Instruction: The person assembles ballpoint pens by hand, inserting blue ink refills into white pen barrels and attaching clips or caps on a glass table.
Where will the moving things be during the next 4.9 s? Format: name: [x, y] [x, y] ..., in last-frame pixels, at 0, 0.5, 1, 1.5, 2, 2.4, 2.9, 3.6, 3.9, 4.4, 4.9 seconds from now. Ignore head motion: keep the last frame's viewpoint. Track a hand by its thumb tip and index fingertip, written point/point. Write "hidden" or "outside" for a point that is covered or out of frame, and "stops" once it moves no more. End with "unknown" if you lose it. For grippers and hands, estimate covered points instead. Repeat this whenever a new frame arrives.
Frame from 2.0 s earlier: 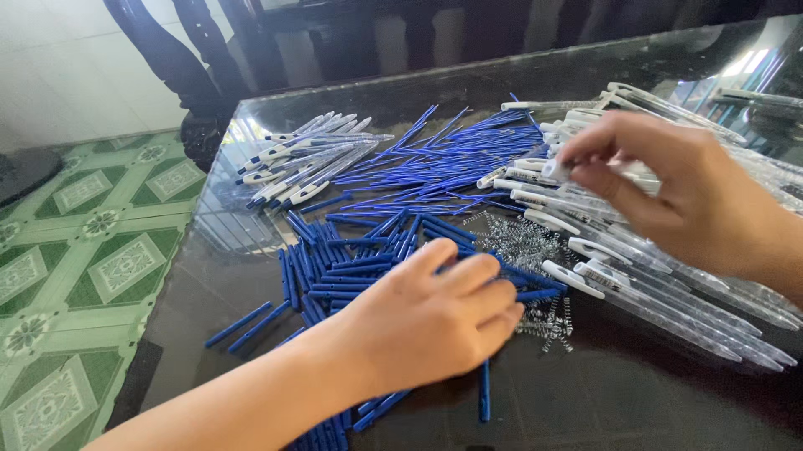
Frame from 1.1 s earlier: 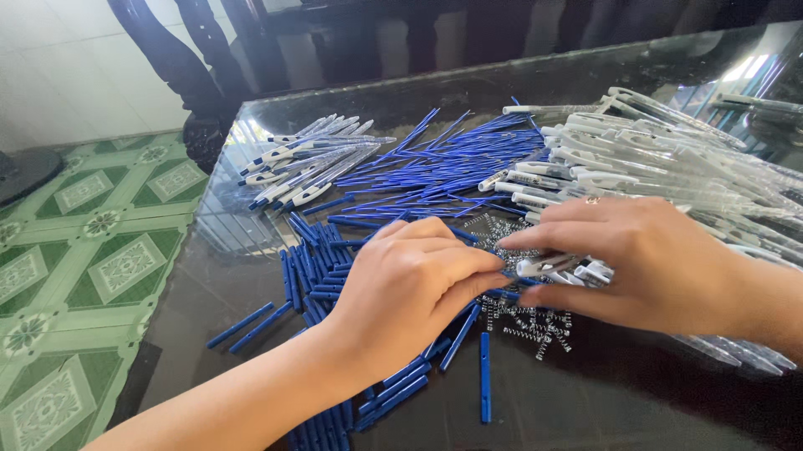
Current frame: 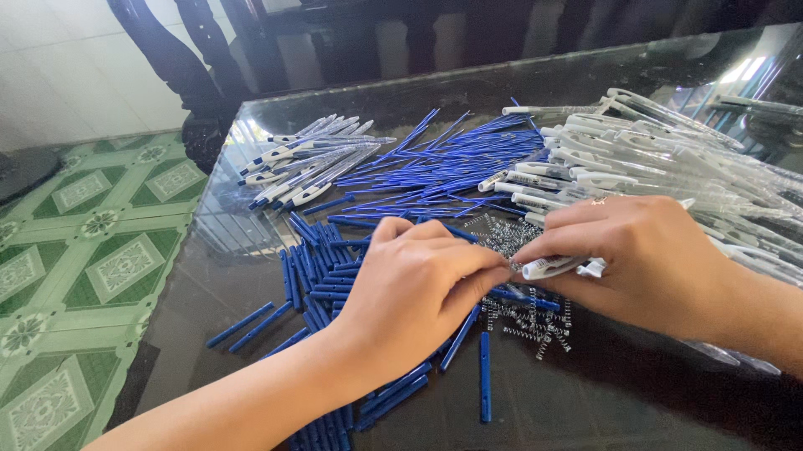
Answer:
clear pen barrel with white clip: [555, 266] [539, 253] [532, 255] [553, 219] [575, 206] [585, 206] [563, 231] [576, 216] [578, 226] [586, 220] [593, 218]
thin blue ink refill: hidden hidden hidden hidden hidden hidden hidden [421, 213] [486, 238] [486, 227] [490, 219]
small metal spring: [514, 267] [499, 250] hidden hidden hidden hidden hidden hidden hidden hidden hidden
left hand: [506, 275]/[504, 275] [490, 254]/[489, 254] [496, 259]/[508, 244] [371, 185]/[381, 160] [366, 193]/[362, 198] [356, 183]/[373, 154] [434, 214]/[438, 204] [402, 218]/[398, 209] [436, 237]/[427, 235] [436, 234]/[429, 229] [433, 223]/[435, 226]
right hand: [534, 279]/[518, 263] [528, 275]/[501, 235] [527, 275]/[514, 236] [575, 221]/[537, 209] [597, 197]/[543, 193] [541, 240]/[535, 188] [535, 241]/[510, 221] [552, 220]/[536, 212] [552, 232]/[533, 229] [555, 227]/[539, 222] [557, 219]/[542, 218]

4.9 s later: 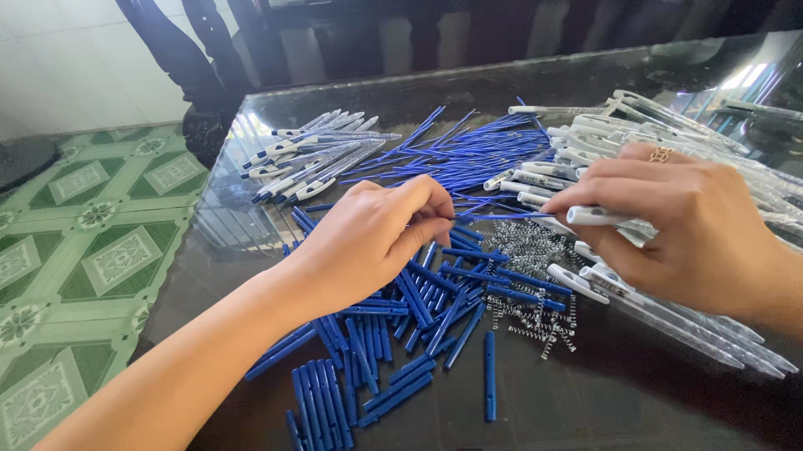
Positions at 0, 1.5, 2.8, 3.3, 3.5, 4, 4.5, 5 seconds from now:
clear pen barrel with white clip: [605, 217] [624, 200] [561, 265] [569, 246] [562, 243] [556, 262] [560, 264] [528, 241]
thin blue ink refill: [502, 215] [529, 220] hidden hidden hidden hidden hidden hidden
blue plastic pen plunger: hidden hidden [473, 266] [491, 250] [476, 245] [482, 261] hidden hidden
left hand: [445, 218]/[446, 221] [467, 246]/[467, 251] [515, 295]/[506, 213] [422, 276]/[508, 194] [474, 262]/[428, 261] [499, 280]/[449, 278] [501, 262]/[470, 298] [479, 246]/[489, 241]
right hand: [568, 216]/[553, 216] [582, 215]/[556, 193] [556, 275]/[556, 254] [557, 265]/[538, 228] [558, 262]/[525, 220] [550, 280]/[518, 237] [553, 277]/[525, 239] [543, 275]/[520, 197]

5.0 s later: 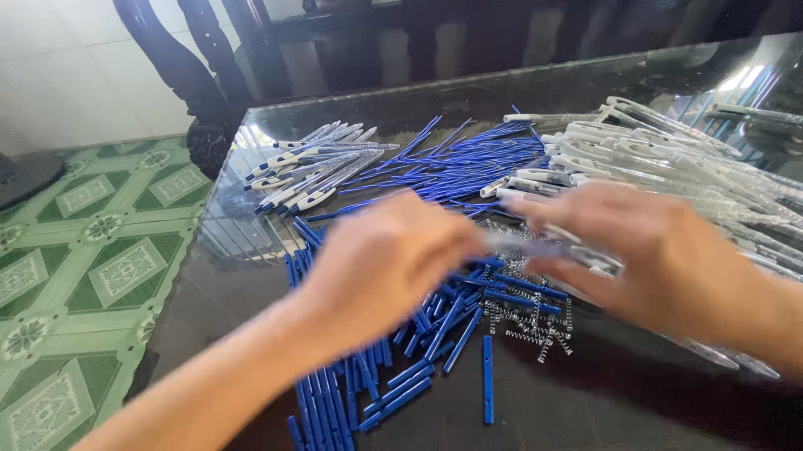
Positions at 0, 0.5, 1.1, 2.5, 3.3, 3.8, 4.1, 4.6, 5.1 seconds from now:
clear pen barrel with white clip: [502, 242] [307, 155] [326, 155] stops
clear pen barrel with white clip: hidden hidden [589, 165] [556, 257] [555, 215] [553, 207] [553, 216] [531, 239] [555, 214]
thin blue ink refill: hidden hidden hidden hidden hidden [452, 209] [478, 214] [474, 229] [465, 228]
left hand: [470, 250]/[479, 245] [307, 169]/[292, 158] [496, 321]/[494, 313] [510, 282]/[505, 269] [392, 216]/[390, 218] [404, 201]/[391, 210] [429, 208]/[418, 215] [454, 235]/[460, 237] [385, 244]/[371, 232]
right hand: [533, 277]/[508, 202] [576, 194]/[578, 158] [585, 180]/[579, 161] [550, 275]/[523, 259] [578, 221]/[528, 205] [573, 211]/[530, 194] [562, 221]/[517, 214] [546, 245]/[489, 233] [562, 217]/[517, 210]

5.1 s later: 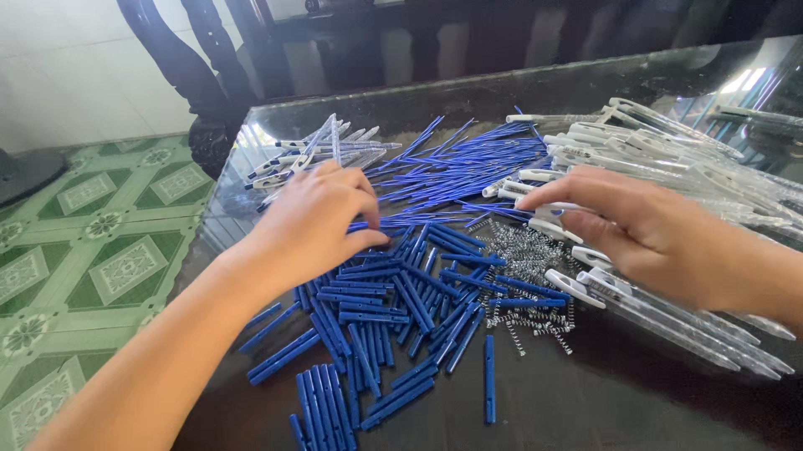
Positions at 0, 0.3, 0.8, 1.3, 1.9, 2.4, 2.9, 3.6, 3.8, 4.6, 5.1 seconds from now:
clear pen barrel with white clip: [558, 213] [551, 226] [551, 227] [556, 233] [551, 233] [541, 242] [543, 256] [543, 270] [440, 169] [396, 152] [416, 178]
blue plastic pen plunger: hidden hidden hidden hidden hidden [492, 244] [481, 260] [492, 273] hidden hidden hidden
left hand: [388, 243]/[374, 231] [382, 244]/[371, 236] [410, 237]/[411, 224] [427, 246]/[426, 237] [449, 239]/[439, 236] [477, 263]/[490, 244] [493, 284]/[436, 284] [498, 286]/[476, 275] [379, 186]/[407, 187] [403, 221]/[399, 202] [484, 301]/[493, 294]
right hand: [566, 216]/[520, 209] [561, 225]/[513, 221] [571, 228]/[515, 223] [584, 239]/[514, 233] [607, 238]/[526, 227] [553, 262]/[513, 218] [545, 277]/[517, 224] [545, 295]/[511, 233] [559, 253]/[553, 130] [557, 223]/[560, 195] [562, 221]/[561, 198]

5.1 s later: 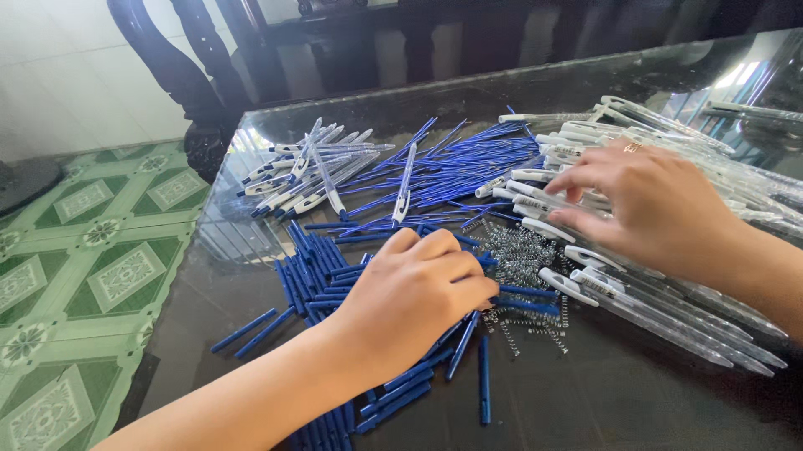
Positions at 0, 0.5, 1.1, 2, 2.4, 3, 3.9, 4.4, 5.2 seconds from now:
clear pen barrel with white clip: [406, 182] [406, 182] [406, 182] [402, 171] [362, 188] [354, 172] stops
clear pen barrel with white clip: [565, 204] [560, 230] [552, 246] [556, 200] [551, 210] [566, 217] [598, 175] [621, 162] [608, 194]
thin blue ink refill: hidden hidden hidden hidden hidden [476, 220] [500, 214] [509, 208] [516, 227]
left hand: [476, 302]/[484, 294] [481, 284]/[484, 279] [480, 260]/[484, 253] [399, 221]/[414, 213] [401, 237]/[395, 237] [462, 239]/[463, 229] [415, 241]/[405, 242] [444, 237]/[439, 227] [459, 258]/[490, 231]
right hand: [552, 220]/[552, 197] [553, 245]/[533, 242] [546, 264]/[515, 260] [569, 216]/[515, 170] [561, 230]/[509, 188] [537, 273]/[517, 215] [557, 201]/[579, 208] [576, 193]/[580, 190] [553, 214]/[582, 221]

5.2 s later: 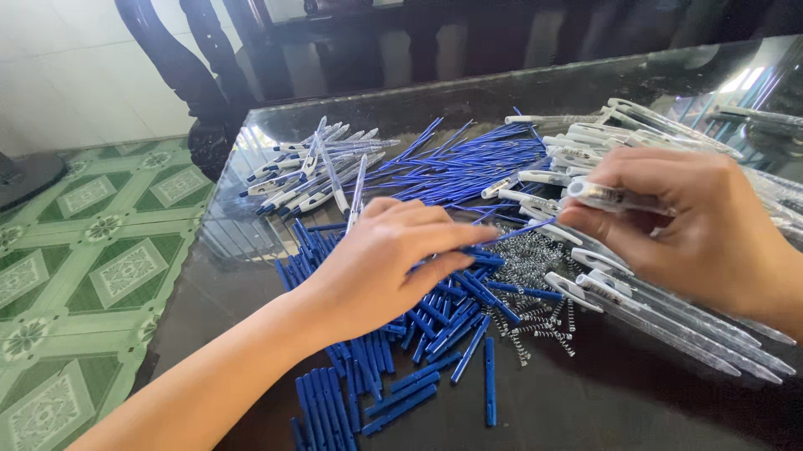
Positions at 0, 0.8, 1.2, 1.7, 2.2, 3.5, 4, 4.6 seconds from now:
clear pen barrel with white clip: [617, 198] [616, 194] [561, 236] [538, 227] [533, 239] [383, 147] [316, 190] [373, 171]
thin blue ink refill: [524, 229] [504, 218] hidden hidden hidden hidden hidden hidden
left hand: [467, 260]/[497, 233] [443, 235]/[455, 235] [473, 253]/[485, 237] [447, 256]/[499, 207] [421, 271]/[476, 235] [346, 155]/[356, 160] [317, 183]/[301, 156] [535, 353]/[531, 325]
right hand: [561, 217]/[591, 224] [596, 224]/[557, 197] [547, 257]/[517, 225] [549, 237]/[528, 207] [544, 248]/[522, 223] [585, 186]/[608, 73] [582, 200]/[591, 164] [588, 190]/[591, 186]

